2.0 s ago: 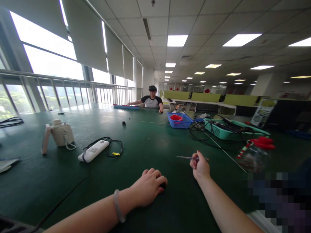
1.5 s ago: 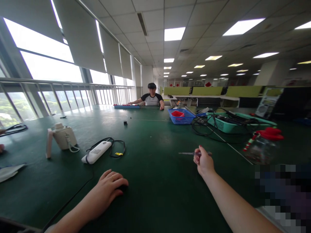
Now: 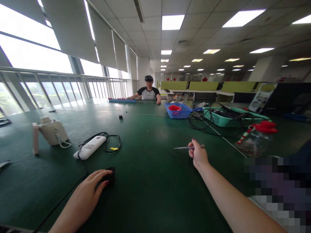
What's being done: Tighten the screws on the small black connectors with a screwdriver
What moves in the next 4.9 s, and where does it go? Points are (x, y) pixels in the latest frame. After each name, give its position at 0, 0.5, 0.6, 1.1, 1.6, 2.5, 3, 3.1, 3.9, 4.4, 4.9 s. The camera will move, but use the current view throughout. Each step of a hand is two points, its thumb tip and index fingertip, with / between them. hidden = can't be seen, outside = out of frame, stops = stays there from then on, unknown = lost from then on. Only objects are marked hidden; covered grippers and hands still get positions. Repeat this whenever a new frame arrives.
black connector housing: (110, 177) (110, 179) (109, 179) (106, 186) (106, 186) (108, 187) (111, 187) (111, 188) (109, 191) (109, 191) (107, 189)
left hand: (108, 180)/(111, 172) (107, 183)/(112, 174) (108, 183)/(113, 174) (101, 176)/(108, 164) (101, 178)/(111, 166) (99, 193)/(118, 181) (105, 189)/(117, 177) (105, 189)/(117, 178) (103, 191)/(118, 181) (104, 191)/(117, 181) (102, 192)/(114, 178)

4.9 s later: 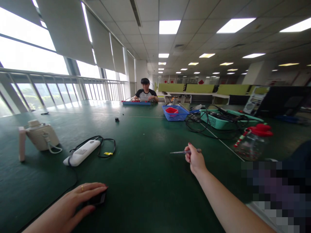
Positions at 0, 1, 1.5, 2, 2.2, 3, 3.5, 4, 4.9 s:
small screwdriver: (186, 152) (186, 152) (186, 152) (186, 152) (185, 152) (164, 155) (164, 166) (163, 173) (164, 172)
black connector housing: (98, 199) (101, 188) (102, 190) (103, 190) (124, 183) (158, 156) (155, 155) (156, 158) (156, 158)
left hand: (92, 204)/(106, 187) (99, 193)/(108, 174) (95, 195)/(108, 177) (99, 192)/(110, 181) (119, 187)/(128, 177) (156, 157)/(159, 151) stops
right hand: (187, 143)/(186, 150) (187, 143)/(185, 150) (187, 143)/(185, 151) (187, 143)/(185, 151) (186, 143)/(185, 151) (164, 159)/(161, 156) (161, 168)/(159, 167) (157, 172)/(160, 175) (158, 170)/(160, 173)

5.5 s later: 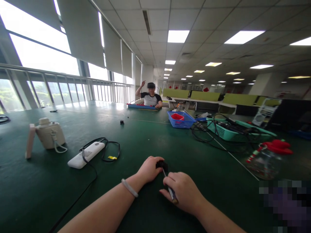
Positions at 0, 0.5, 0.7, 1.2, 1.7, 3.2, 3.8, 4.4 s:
small screwdriver: (169, 187) (169, 185) (169, 186) (171, 184) (171, 185) (175, 177) (178, 170) (180, 167)
right hand: (164, 189)/(166, 186) (165, 184)/(166, 185) (163, 187)/(165, 186) (165, 182)/(166, 184) (165, 181)/(167, 185) (170, 173)/(170, 178) (172, 168)/(173, 170) (179, 162)/(175, 168)

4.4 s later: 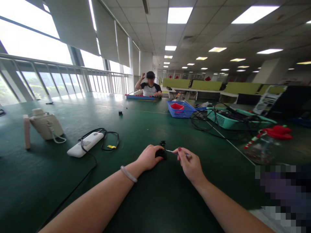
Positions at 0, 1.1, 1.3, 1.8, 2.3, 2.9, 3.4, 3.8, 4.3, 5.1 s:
small screwdriver: (178, 153) (173, 163) (175, 161) (173, 161) (176, 156) (178, 158) (180, 150) (175, 147) (174, 147) (172, 146)
black connector housing: (161, 154) (162, 155) (162, 155) (162, 155) (164, 156) (162, 155) (160, 153) (160, 154) (161, 154) (154, 150)
left hand: (162, 158)/(164, 149) (163, 158)/(165, 149) (163, 158)/(165, 149) (163, 159)/(165, 149) (163, 158)/(169, 152) (162, 157)/(169, 150) (157, 149)/(164, 142) (153, 150)/(157, 146) (165, 156)/(165, 146) (155, 151)/(156, 148)
right hand: (178, 149)/(174, 155) (169, 160)/(167, 166) (170, 158)/(168, 165) (170, 158)/(167, 162) (172, 153)/(170, 160) (175, 153)/(171, 159) (180, 149)/(177, 148) (173, 151)/(171, 145) (173, 148)/(171, 144) (172, 148)/(170, 143)

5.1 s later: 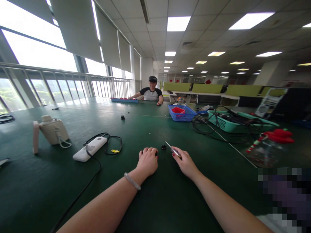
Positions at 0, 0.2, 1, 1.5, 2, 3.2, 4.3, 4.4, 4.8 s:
small screwdriver: (173, 150) (172, 151) (167, 154) (178, 154) (187, 149) (179, 154) stops
black connector housing: (156, 154) (156, 155) (157, 157) (158, 159) (157, 170) (109, 185) (105, 191) stops
small black connector insert: (164, 148) (163, 148) (159, 150) hidden hidden hidden (100, 176) (99, 177) (100, 181)
left hand: (157, 156)/(158, 152) (160, 156)/(158, 152) (158, 154)/(153, 144) (164, 161)/(163, 154) (160, 173)/(163, 166) (111, 185)/(115, 177) (100, 180)/(105, 170) (96, 180)/(104, 170) (96, 183)/(106, 170)
right hand: (174, 153)/(172, 148) (173, 153)/(171, 149) (168, 159)/(165, 152) (181, 150)/(176, 153) (189, 148)/(185, 147) (181, 152)/(177, 152) stops

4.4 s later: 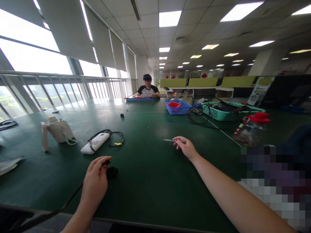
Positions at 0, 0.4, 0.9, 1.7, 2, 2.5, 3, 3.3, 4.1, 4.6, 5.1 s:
left hand: (104, 164)/(110, 157) (104, 167)/(111, 157) (105, 165)/(110, 160) (104, 171)/(115, 163) (105, 173)/(118, 167) (108, 174)/(117, 166) (106, 176)/(110, 166) (107, 180)/(110, 167) (112, 163)/(112, 161) (111, 165)/(107, 166) (112, 171)/(108, 164)

